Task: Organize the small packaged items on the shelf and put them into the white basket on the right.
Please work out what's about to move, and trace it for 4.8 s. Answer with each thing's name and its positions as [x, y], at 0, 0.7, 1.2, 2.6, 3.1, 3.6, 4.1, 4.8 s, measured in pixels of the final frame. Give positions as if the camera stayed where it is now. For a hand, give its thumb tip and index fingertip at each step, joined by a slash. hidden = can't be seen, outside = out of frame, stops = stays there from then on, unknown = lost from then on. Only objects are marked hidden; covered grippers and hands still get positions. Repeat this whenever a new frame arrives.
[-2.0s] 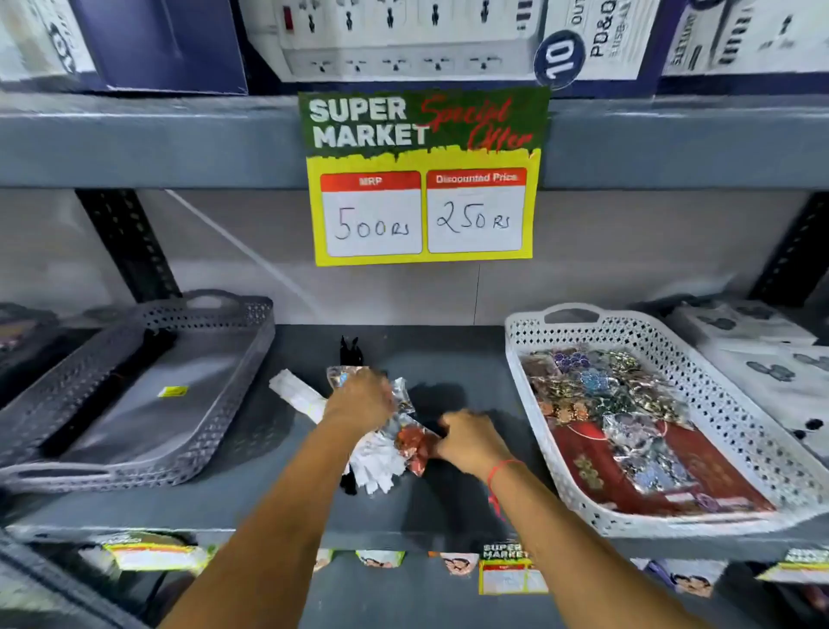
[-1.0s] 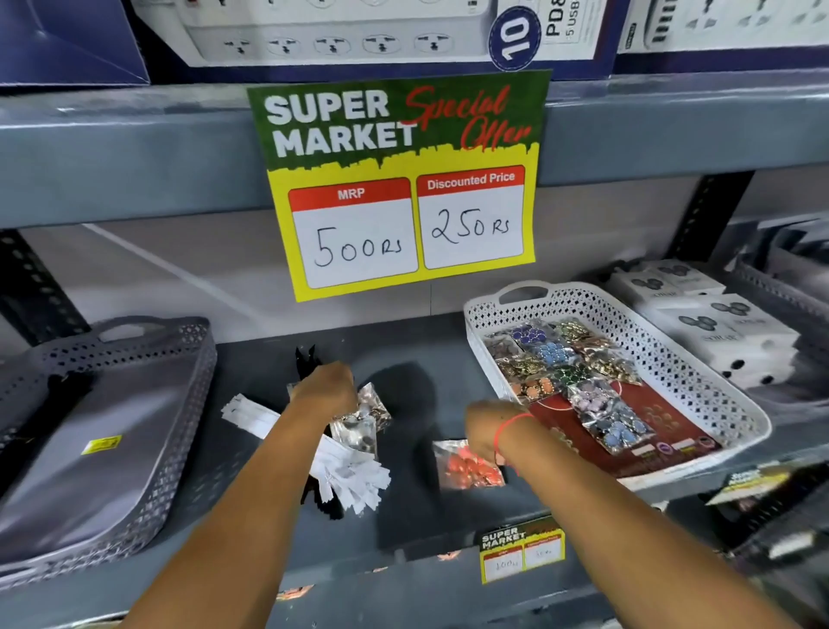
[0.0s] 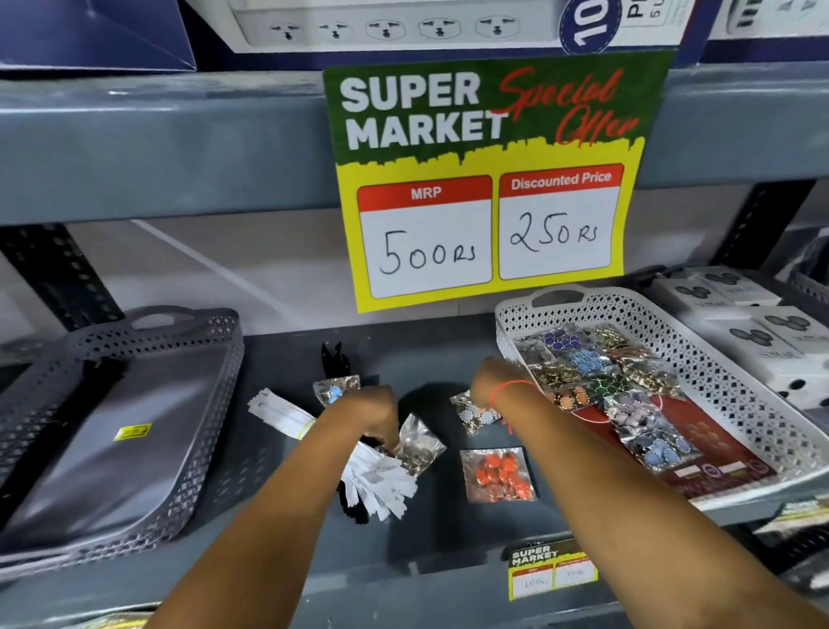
packet of brown buttons: [417, 445] [409, 358] [448, 362] [456, 362] stops
packet of blue buttons: [337, 390] [343, 402] [345, 399] hidden [433, 417] stops
bundle of white ties: [345, 454] [345, 454] [345, 454] [339, 449] [372, 422] [370, 401] [295, 448] [297, 444]
bundle of black ties: [337, 363] [337, 363] [337, 363] [337, 363] [343, 434] [306, 420] [260, 411] [250, 447]
left hand: [397, 449]/[385, 438] [344, 378]/[341, 381] [329, 387]/[331, 386] [313, 439]/[302, 454] [347, 422]/[316, 417] [293, 426]/[288, 417] [239, 438]/[243, 424] [463, 465]/[468, 455]
right hand: [487, 393]/[484, 392] [422, 368]/[424, 359] [467, 353]/[474, 347] [370, 398]/[389, 372] [356, 403]/[368, 403] [369, 369]/[383, 361] [305, 417]/[312, 415] [515, 462]/[515, 433]

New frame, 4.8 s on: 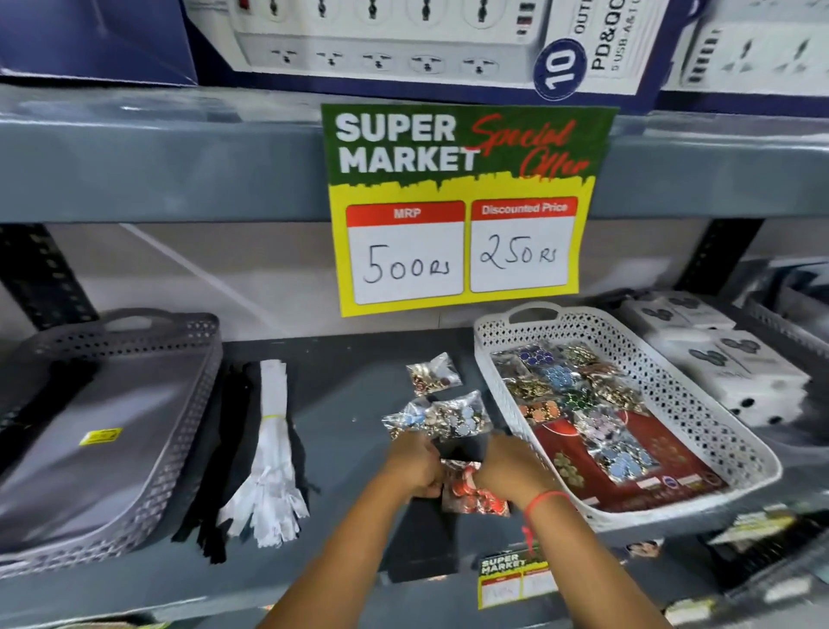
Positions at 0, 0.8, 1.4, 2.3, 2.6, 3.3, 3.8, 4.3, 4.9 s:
packet of orange buttons: [473, 490] [570, 447] [558, 440] stops
packet of pale gray buttons: [460, 416] [460, 416] [460, 416] [469, 420] [491, 381] [633, 410] [640, 417] [647, 424] [647, 424]
packet of brown buttons: [433, 374] [433, 374] [433, 374] [433, 374] [434, 374] [436, 374] [438, 374] [426, 372] [635, 389]
packet of blue buttons: [409, 419] [422, 426] [481, 388] [584, 487] [586, 478] stops
left hand: [438, 475]/[442, 464] [407, 434]/[399, 432] [442, 383]/[447, 376] [453, 430]/[448, 417] [485, 377]/[484, 369] [470, 369]/[482, 370] [425, 381]/[415, 380] [395, 385]/[404, 371] [607, 395]/[613, 398]
right hand: [487, 472]/[489, 444] [561, 443]/[557, 423] [484, 377]/[482, 364] [572, 480]/[578, 442] [550, 383]/[550, 364] [648, 412]/[646, 402] [567, 344]/[559, 336] [439, 373]/[448, 372] [661, 395]/[661, 394]

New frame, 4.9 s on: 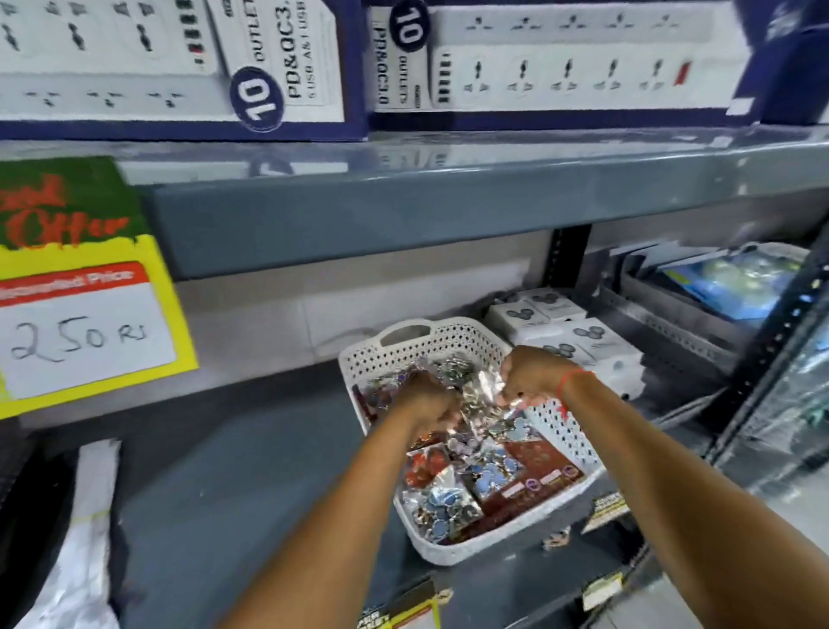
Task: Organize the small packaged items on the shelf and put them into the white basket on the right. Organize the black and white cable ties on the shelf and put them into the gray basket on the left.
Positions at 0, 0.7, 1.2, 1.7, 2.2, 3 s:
bundle of white ties: [83, 545] [83, 545] [83, 545] [65, 573] outside outside
bundle of black ties: [32, 545] [32, 545] [4, 540] [30, 551] outside outside
left hand: [460, 410]/[462, 413] [472, 425]/[460, 417] [57, 562]/[29, 546] [32, 591]/[35, 597] outside outside
right hand: [507, 400]/[507, 399] [526, 400]/[525, 384] [123, 530]/[140, 517] [80, 568]/[59, 569] outside outside

